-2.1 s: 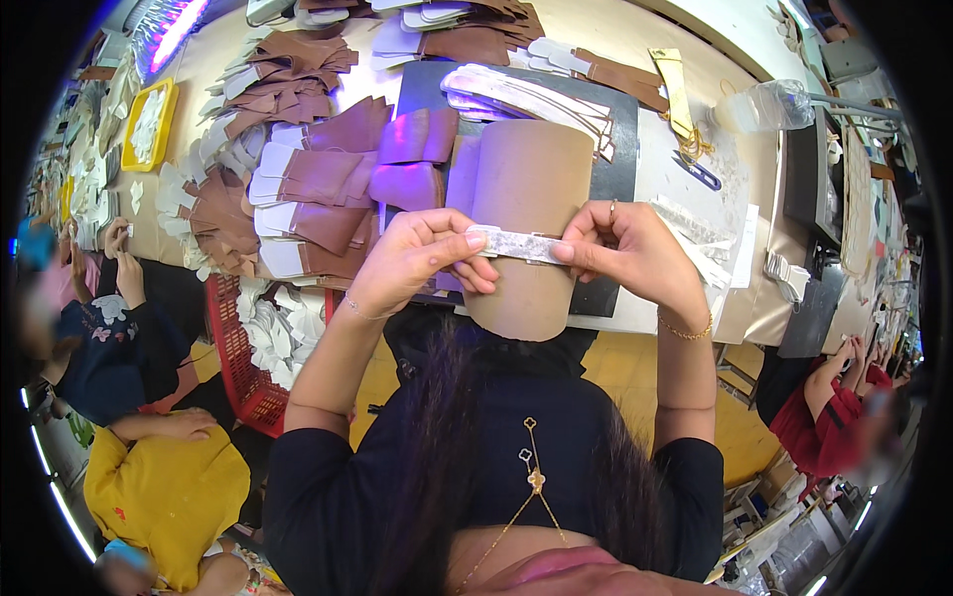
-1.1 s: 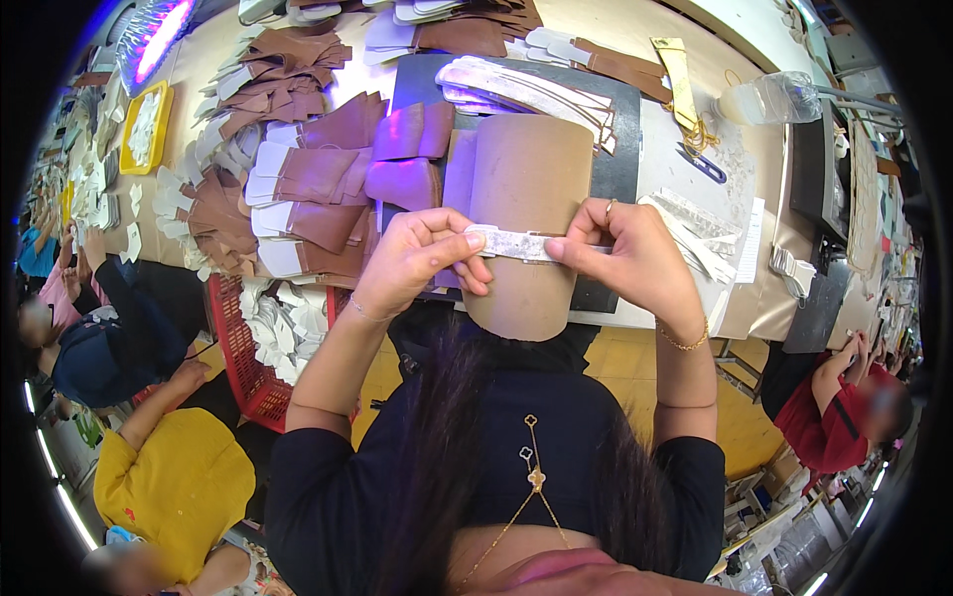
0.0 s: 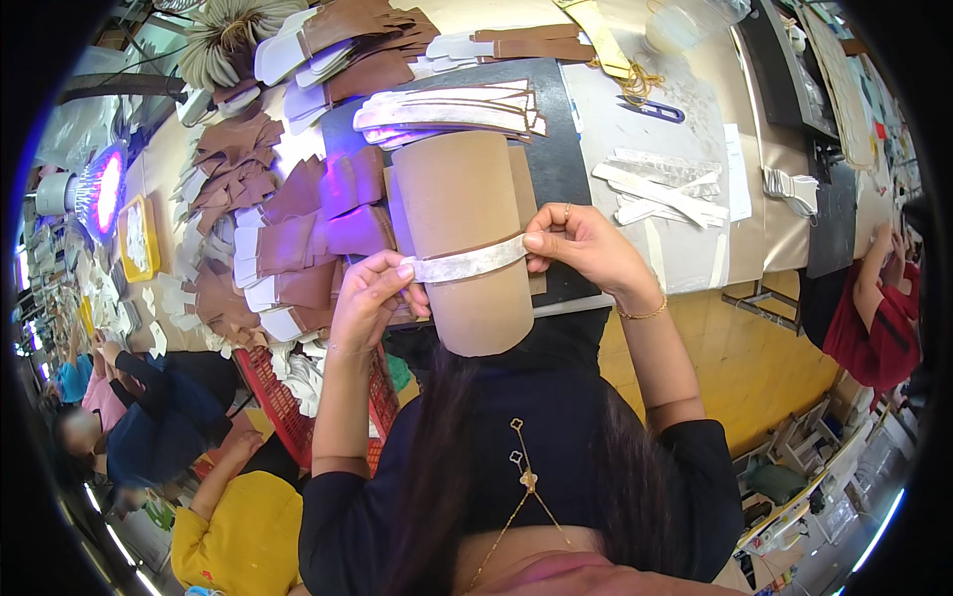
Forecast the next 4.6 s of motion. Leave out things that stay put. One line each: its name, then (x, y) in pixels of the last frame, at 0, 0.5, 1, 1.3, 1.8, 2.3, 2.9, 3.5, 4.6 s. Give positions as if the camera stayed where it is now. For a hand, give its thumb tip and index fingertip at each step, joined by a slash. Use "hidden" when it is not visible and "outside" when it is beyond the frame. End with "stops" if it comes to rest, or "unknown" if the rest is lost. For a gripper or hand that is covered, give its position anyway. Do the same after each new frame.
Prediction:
white strip on brown leather backing: (471, 264) (481, 248) (432, 258) (470, 250) (475, 278) (446, 93) stops
white reinforcement strip: hidden hidden hidden hidden hidden hidden (647, 171) (670, 141) (470, 290)
brown leather strip with white tab: hidden hidden hidden hidden hidden hidden (202, 287) (201, 388) (472, 281)
left hand: (404, 265)/(414, 270) (400, 266)/(410, 271) (407, 263)/(414, 265) (409, 262)/(414, 268) (413, 301)/(418, 282) (379, 113)/(360, 117) (191, 277)/(183, 290) (176, 398)/(175, 388) (396, 262)/(445, 285)
right hand: (527, 235)/(531, 243) (558, 216)/(549, 211) (461, 339)/(444, 259) (539, 287)/(539, 209) (650, 196)/(652, 180) (654, 192)/(660, 186) (664, 173)/(668, 164) (671, 164)/(660, 148) (494, 286)/(508, 285)

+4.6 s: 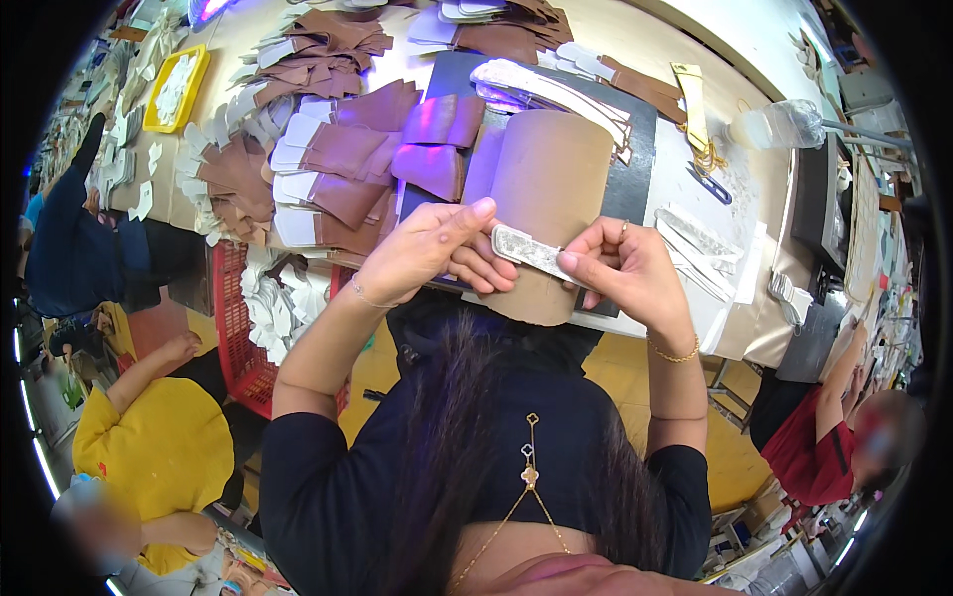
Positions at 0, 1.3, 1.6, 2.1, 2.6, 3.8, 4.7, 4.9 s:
white reinforcement strip: (536, 253) (528, 256) (527, 257) (534, 258) (527, 260) (568, 249) (525, 235) (598, 172)
brown leather strip with white tab: (539, 246) (536, 241) (536, 242) (539, 240) (536, 244) hidden (550, 228) (628, 167)
left hand: (484, 197)/(504, 243) (497, 228)/(499, 244) (494, 228)/(500, 245) (464, 217)/(470, 229) (474, 219)/(478, 231) (461, 212)/(468, 219) (488, 195)/(487, 208) (537, 102)/(532, 116)
right hand: (564, 256)/(569, 263) (563, 259)/(569, 261) (561, 260)/(579, 266) (587, 270)/(597, 273) (575, 257)/(585, 266) (486, 294)/(500, 221) (651, 253)/(651, 226) (688, 248)/(694, 237)

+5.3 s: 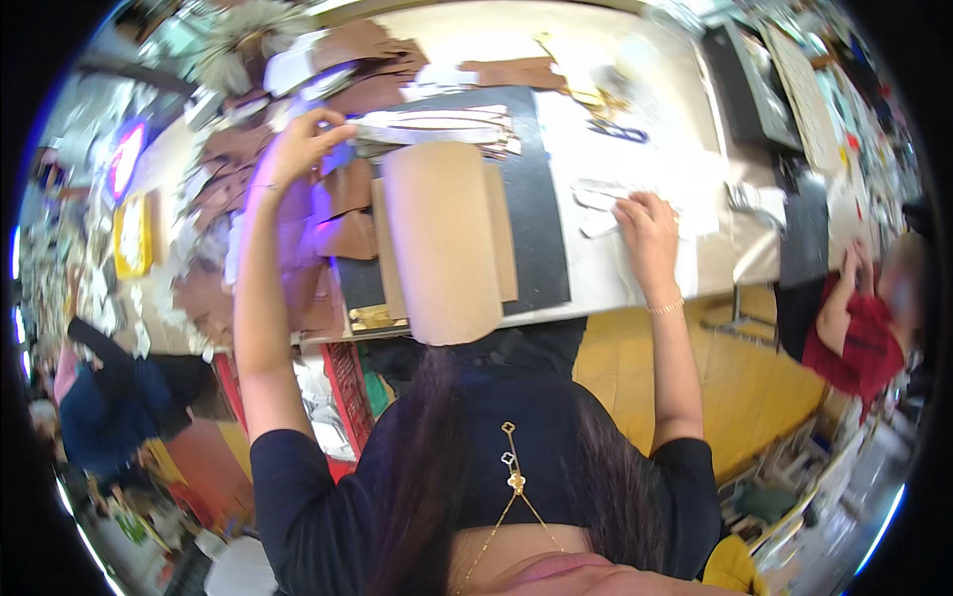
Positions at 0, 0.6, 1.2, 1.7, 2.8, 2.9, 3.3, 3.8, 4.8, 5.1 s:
white reinforcement strip: hidden (613, 191) (618, 186) (634, 198) (474, 281) (443, 286) (427, 289) (431, 291) (451, 273) (456, 267)
brown leather strip with white tab: hidden hidden (194, 275) (178, 355) (431, 288) (432, 300) hidden hidden hidden hidden
left hand: (356, 126)/(342, 129) (171, 269)/(170, 266) (176, 264)/(171, 269) (150, 329)/(153, 323) (388, 272)/(410, 287) (380, 266)/(412, 285) (376, 260)/(417, 290) (406, 291)/(420, 296) (425, 275)/(432, 289) (433, 270)/(437, 282)
right hand: (624, 216)/(627, 208) (627, 210)/(624, 199) (636, 210)/(635, 206) (650, 216)/(653, 206) (499, 272)/(506, 274) (472, 279)/(485, 283) (443, 285)/(463, 290) (442, 284)/(467, 291) (476, 264)/(510, 272) (479, 258)/(520, 270)

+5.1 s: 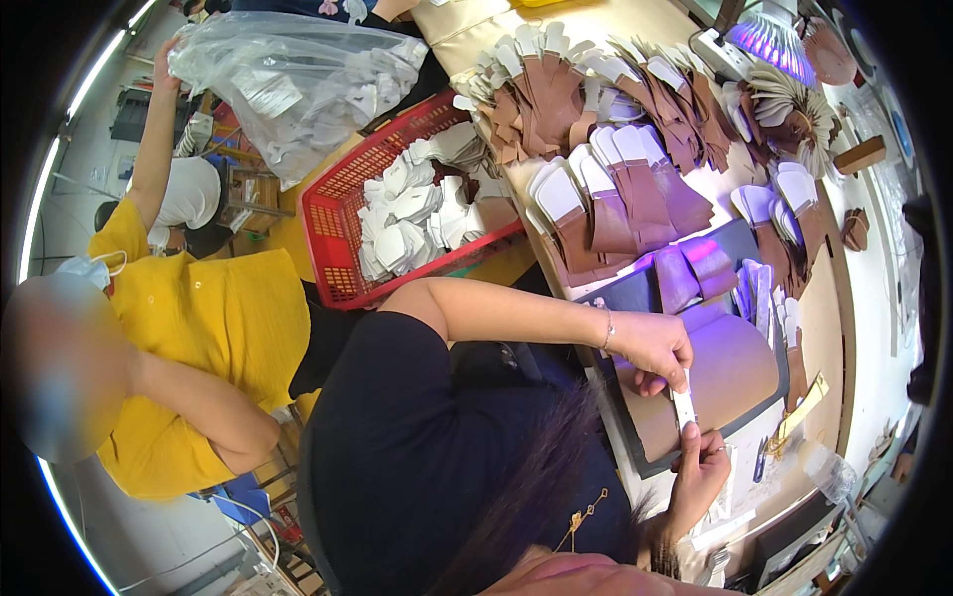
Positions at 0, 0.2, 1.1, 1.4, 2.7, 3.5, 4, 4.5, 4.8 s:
white reinforcement strip: (683, 405) (685, 405) (665, 400) (668, 404) (656, 401) (669, 404) (700, 413) stops
brown leather strip with white tab: hidden hidden (675, 403) (679, 406) (666, 401) (677, 400) (693, 417) (689, 415) (685, 417)
left hand: (682, 391)/(667, 391) (682, 390)/(668, 388) (657, 359)/(644, 362) (657, 352)/(645, 360) (646, 353)/(632, 356) (665, 355)/(653, 357) (699, 381)/(680, 382) stops
right hand: (695, 423)/(687, 453) (697, 420)/(688, 453) (681, 438)/(675, 447) (688, 444)/(686, 454) (679, 435)/(672, 450) outside (786, 593)/outside (760, 494)/(761, 491) (707, 466)/(716, 461)

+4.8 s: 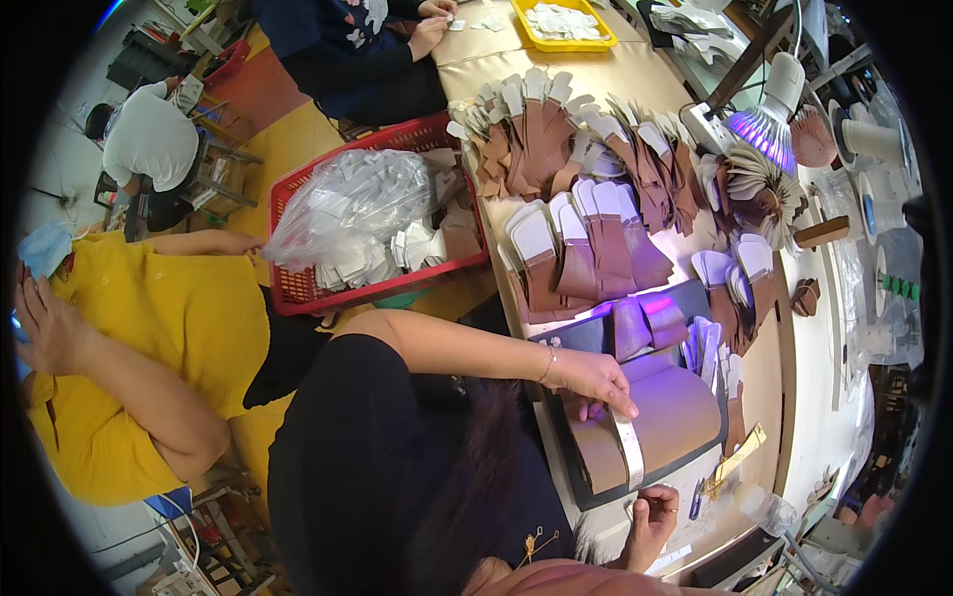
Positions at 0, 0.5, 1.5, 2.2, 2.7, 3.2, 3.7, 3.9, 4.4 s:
white reinforcement strip: (630, 448) (627, 455) (631, 455) (630, 448) (631, 446) (624, 437) (620, 444) (598, 447) (565, 435)
left hand: (636, 415)/(614, 417) (627, 421)/(609, 418) (626, 422)/(609, 419) (604, 401)/(589, 401) (451, 264)/(438, 262) (620, 367)/(602, 370) (624, 393)/(614, 401) (617, 398)/(609, 407) (607, 400)/(595, 402)
right hand: (641, 499)/(650, 495) (627, 492)/(637, 487) (640, 483)/(646, 485) (643, 483)/(644, 485) (652, 481)/(645, 481) (647, 478)/(642, 479) (643, 477)/(645, 478) (633, 477)/(640, 478) (618, 479)/(629, 479)

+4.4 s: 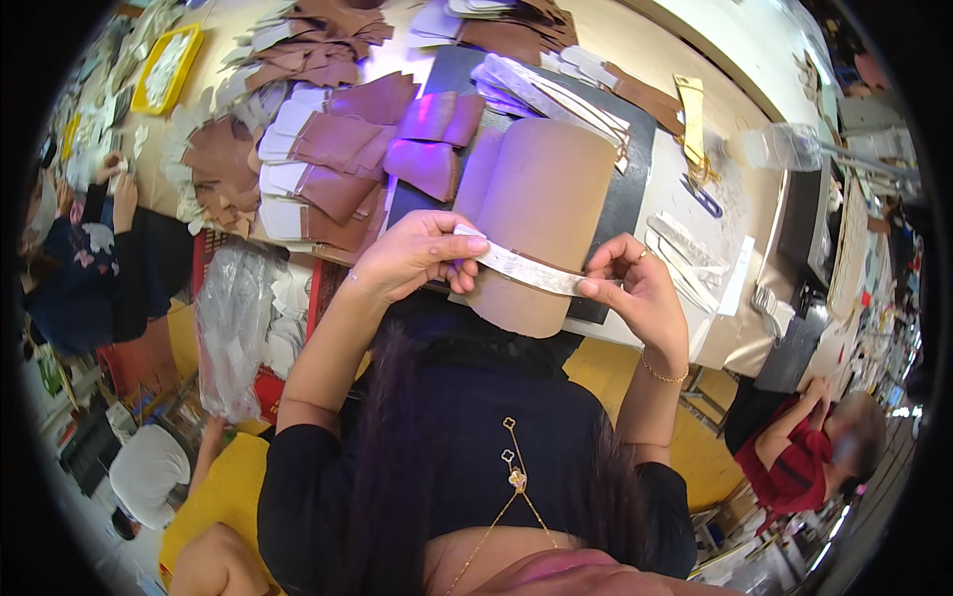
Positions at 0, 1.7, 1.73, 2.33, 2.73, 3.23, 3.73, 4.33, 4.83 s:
white reinforcement strip: (530, 271) (555, 270) (556, 269) (502, 268) (602, 159) (552, 94) stops
brown leather strip with white tab: (533, 261) hidden hidden (525, 260) (636, 155) hidden hidden hidden hidden
white reinforcement strip: hidden hidden hidden hidden hidden (682, 243) (722, 260) (727, 247) (719, 251)
left hand: (479, 239)/(477, 250) (455, 239)/(455, 246) (457, 237)/(456, 244) (466, 231)/(462, 235) (567, 115)/(553, 122) (500, 99)/(472, 78) (231, 118)/(225, 115) (271, 38)/(254, 40) (286, 8)/(280, 1)
right hand: (580, 285)/(596, 269) (486, 351)/(499, 273) (468, 352)/(474, 272) (612, 285)/(630, 247) (674, 273)/(683, 263) (692, 268)/(695, 260) (729, 276)/(735, 264) (732, 272)/(735, 264) (724, 274)/(728, 265)

